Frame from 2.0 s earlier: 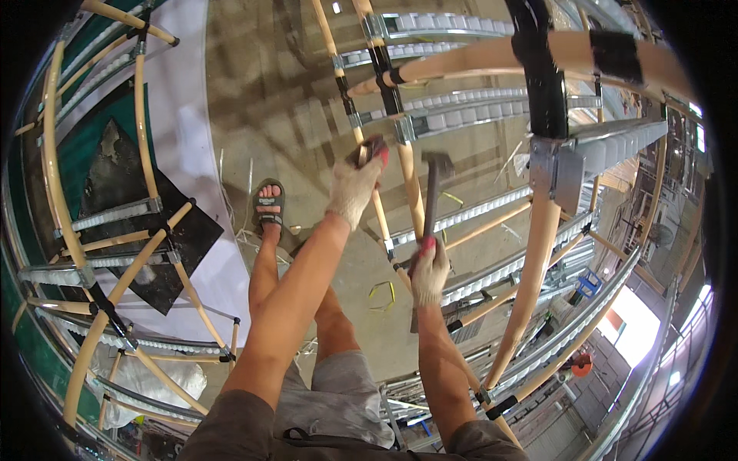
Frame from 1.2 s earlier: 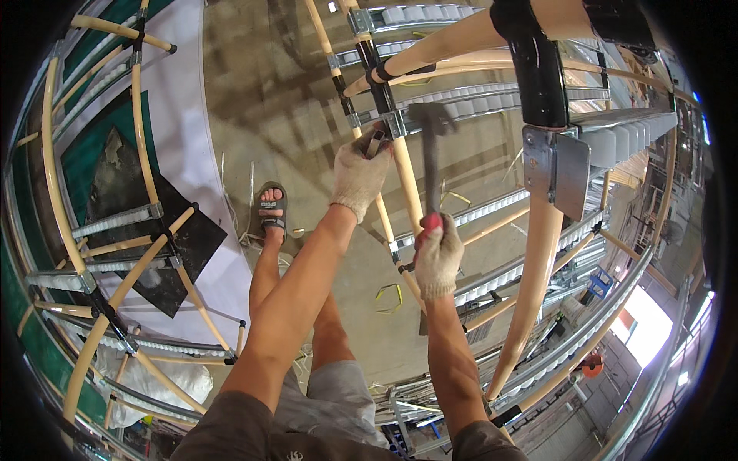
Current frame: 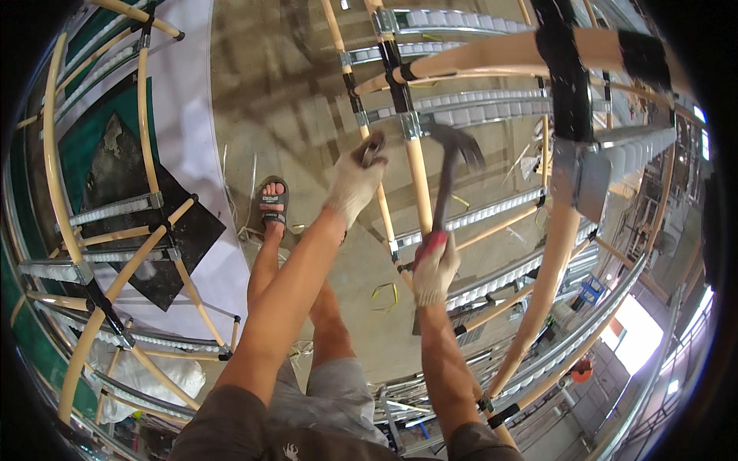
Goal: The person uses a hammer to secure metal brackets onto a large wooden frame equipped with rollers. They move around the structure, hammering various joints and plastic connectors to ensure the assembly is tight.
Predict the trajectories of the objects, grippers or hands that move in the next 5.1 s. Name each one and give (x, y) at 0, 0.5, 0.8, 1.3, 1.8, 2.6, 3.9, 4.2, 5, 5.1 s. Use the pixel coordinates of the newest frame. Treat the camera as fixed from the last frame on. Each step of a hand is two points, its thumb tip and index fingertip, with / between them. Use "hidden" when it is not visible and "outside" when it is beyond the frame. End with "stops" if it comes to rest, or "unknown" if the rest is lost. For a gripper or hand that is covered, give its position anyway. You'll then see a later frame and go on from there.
claw hammer: (444, 194) (390, 180) (380, 148) (374, 148) (380, 142) (354, 115) (364, 49) (361, 36) (361, 83) (367, 81)
short square metal tube: (369, 151) (301, 239) (291, 268) (289, 267) (287, 269) (281, 267) (281, 261) (281, 262) (257, 245) (251, 242)
left hand: (381, 166)/(379, 149) (310, 240)/(310, 238) (300, 269)/(299, 262) (300, 271)/(300, 263) (296, 272)/(297, 264) (290, 269)/(291, 263) (288, 262)/(291, 259) (288, 264)/(290, 258) (265, 247)/(266, 240) (260, 243)/(261, 236)
right hand: (436, 237)/(427, 237) (389, 207)/(384, 217) (387, 178)/(380, 178) (373, 175)/(376, 180) (377, 171)/(375, 173) (353, 144)/(354, 148) (369, 61)/(374, 62) (364, 61)/(369, 59) (353, 112)/(347, 120) (356, 109)/(350, 116)

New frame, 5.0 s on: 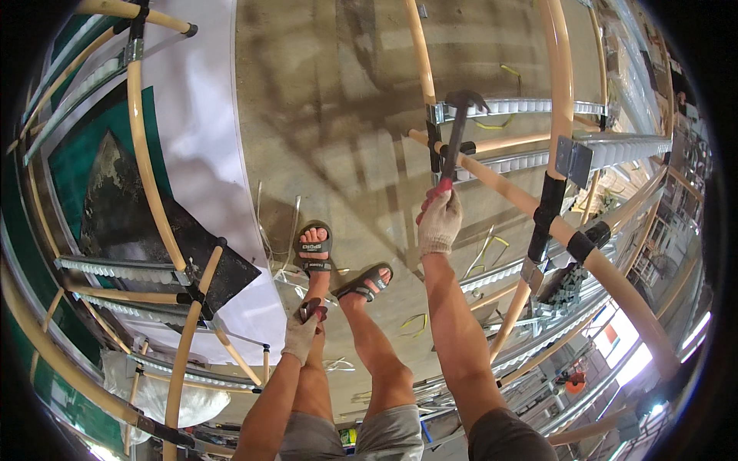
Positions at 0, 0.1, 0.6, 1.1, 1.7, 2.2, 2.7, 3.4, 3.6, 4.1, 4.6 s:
claw hammer: (454, 145) (464, 147) (458, 151) (487, 158) (454, 155) (447, 151) (525, 292) (583, 264) (584, 251) (541, 249) (545, 241)
short square metal tube: (308, 310) (301, 307) (295, 305) (289, 304) (283, 304) (278, 309) (321, 275) (527, 137) (529, 144) (520, 147) (513, 159)
left hand: (318, 314)/(317, 303) (312, 310)/(311, 299) (308, 307)/(305, 297) (301, 306)/(299, 296) (294, 310)/(292, 299) (287, 315)/(286, 305) (342, 278)/(343, 268) (535, 153)/(547, 133) (541, 158)/(549, 136) (538, 159)/(539, 139) (534, 161)/(532, 149)
right hand: (443, 186)/(430, 190) (448, 186)/(436, 187) (437, 194)/(432, 191) (444, 183)/(434, 185) (440, 187)/(437, 185) (432, 179)/(429, 180) (507, 348)/(481, 333) (569, 330)/(538, 322) (550, 313)/(530, 306) (523, 308)/(508, 304) (533, 301)/(510, 299)

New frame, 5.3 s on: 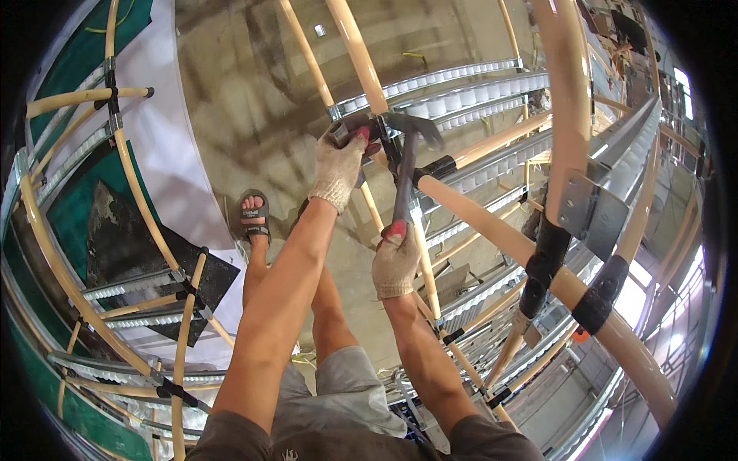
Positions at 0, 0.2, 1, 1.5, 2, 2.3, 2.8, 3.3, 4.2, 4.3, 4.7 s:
claw hammer: (404, 184) (441, 195) (396, 177) (445, 197) (396, 181) (397, 228) (475, 365) (525, 380) (489, 358) (467, 355) (550, 345)
short square metal tube: (345, 134) (345, 131) (335, 138) (257, 238) (235, 242) (214, 249) (320, 173) (495, 143) hidden hidden hidden
left hand: (363, 133)/(367, 124) (363, 134)/(366, 125) (348, 147)/(349, 133) (270, 238)/(270, 233) (244, 244)/(245, 238) (231, 244)/(231, 243) (405, 190)/(393, 159) (503, 178)/(520, 146) (557, 162)/(540, 118) (547, 144)/(526, 115) (459, 73)/(449, 79)
right hand: (400, 229)/(392, 231) (408, 237)/(404, 227) (391, 216)/(376, 216) (415, 227)/(390, 229) (394, 217)/(375, 226) (401, 270)/(380, 287) (468, 408)/(440, 397) (504, 423)/(458, 422) (443, 426)/(401, 420) (424, 424)/(388, 410) (517, 421)/(466, 412)

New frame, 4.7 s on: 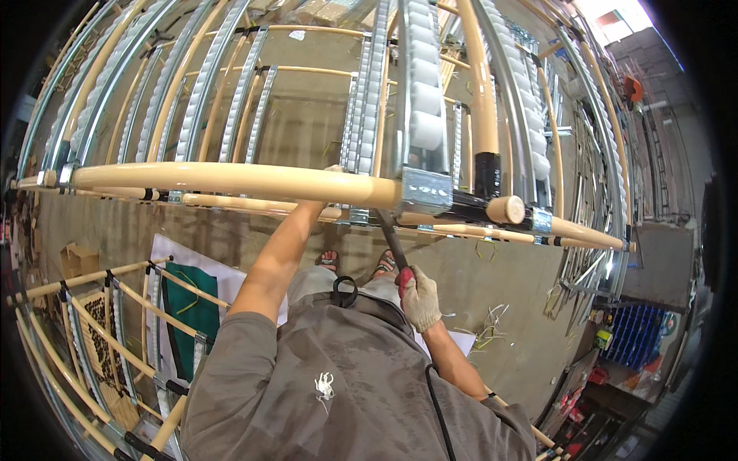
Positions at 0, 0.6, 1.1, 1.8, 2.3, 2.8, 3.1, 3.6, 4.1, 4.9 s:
claw hammer: (394, 244) (382, 241) (405, 243) (399, 241) (395, 246) (426, 271) (447, 287) (546, 292) (530, 293) (637, 293)
left hand: (336, 178)/(338, 182) (353, 180)/(351, 182) (357, 177)/(355, 178) (358, 180)/(354, 177) (363, 176)/(357, 169) (341, 137)/(357, 141) (350, 124)/(383, 133) (411, 130)/(440, 136) (376, 119)/(437, 129) (384, 127)/(431, 135)
right hand: (404, 270)/(400, 279) (400, 266)/(403, 269) (415, 266)/(409, 271) (409, 264)/(406, 269) (406, 267)/(402, 269) (438, 296)/(438, 293) (464, 316)/(454, 314) (539, 336)/(500, 320) (528, 339)/(489, 326) (592, 327)/(561, 328)

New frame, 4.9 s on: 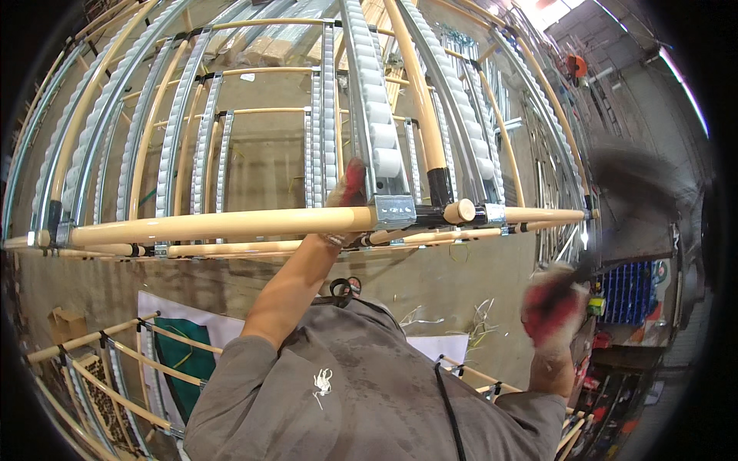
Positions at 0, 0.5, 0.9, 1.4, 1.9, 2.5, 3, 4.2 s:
claw hammer: (594, 248) (470, 240) (464, 242) (530, 222) (425, 233) (145, 91) (16, 203) (196, 239)
short square metal tube: hidden hidden hidden hidden (237, 264) (115, 181) hidden (208, 285)
left hand: (342, 161)/(384, 159) (362, 166)/(380, 164) (354, 171)/(370, 166) (335, 168)/(368, 172) (192, 247)/(214, 227) (101, 207)/(103, 173) (108, 204)/(118, 175) (181, 271)/(191, 262)
right hand: (560, 286)/(533, 296) (505, 280)/(498, 300) (506, 281)/(494, 306) (551, 269)/(517, 281) (444, 284)/(421, 276) (140, 238)/(205, 207) (44, 296)/(107, 273) (210, 253)/(224, 258)

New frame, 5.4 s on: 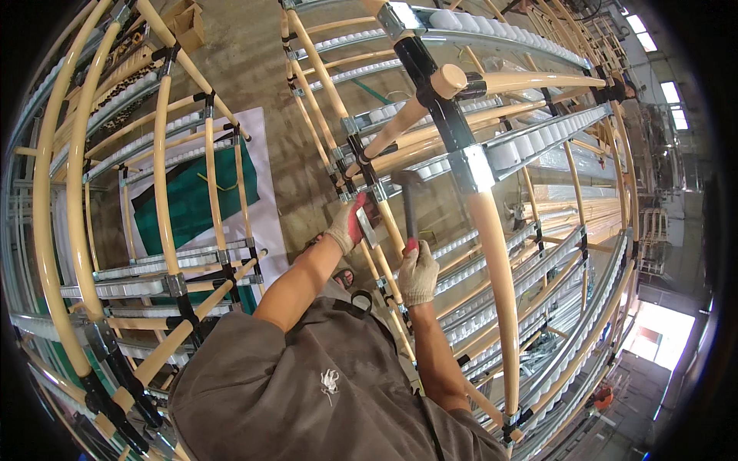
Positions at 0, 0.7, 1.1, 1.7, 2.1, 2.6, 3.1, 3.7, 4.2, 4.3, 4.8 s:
claw hammer: (411, 219) (382, 270) (386, 239) (381, 223) (388, 219) (402, 221) (380, 216) (387, 246) (361, 221) (362, 217) (363, 223)
short square metal tube: (366, 225) (326, 261) (350, 241) (358, 226) (359, 226) (361, 226) (359, 224) (340, 231) (338, 211) (341, 204) (346, 206)
left hand: (361, 193)/(372, 195) (323, 232)/(326, 235) (350, 222)/(355, 221) (358, 206)/(363, 208) (357, 202)/(363, 209) (356, 201)/(362, 208) (357, 201)/(362, 206) (342, 213)/(344, 215) (343, 209)/(343, 210) (347, 202)/(347, 203) (349, 204)/(349, 204)
right hand: (412, 246)/(413, 249) (387, 290)/(382, 295) (387, 258)/(382, 264) (382, 244)/(378, 245) (386, 238)/(380, 242) (381, 237)/(378, 237) (381, 237)/(378, 240) (376, 257)/(372, 262) (361, 230)/(357, 238) stops

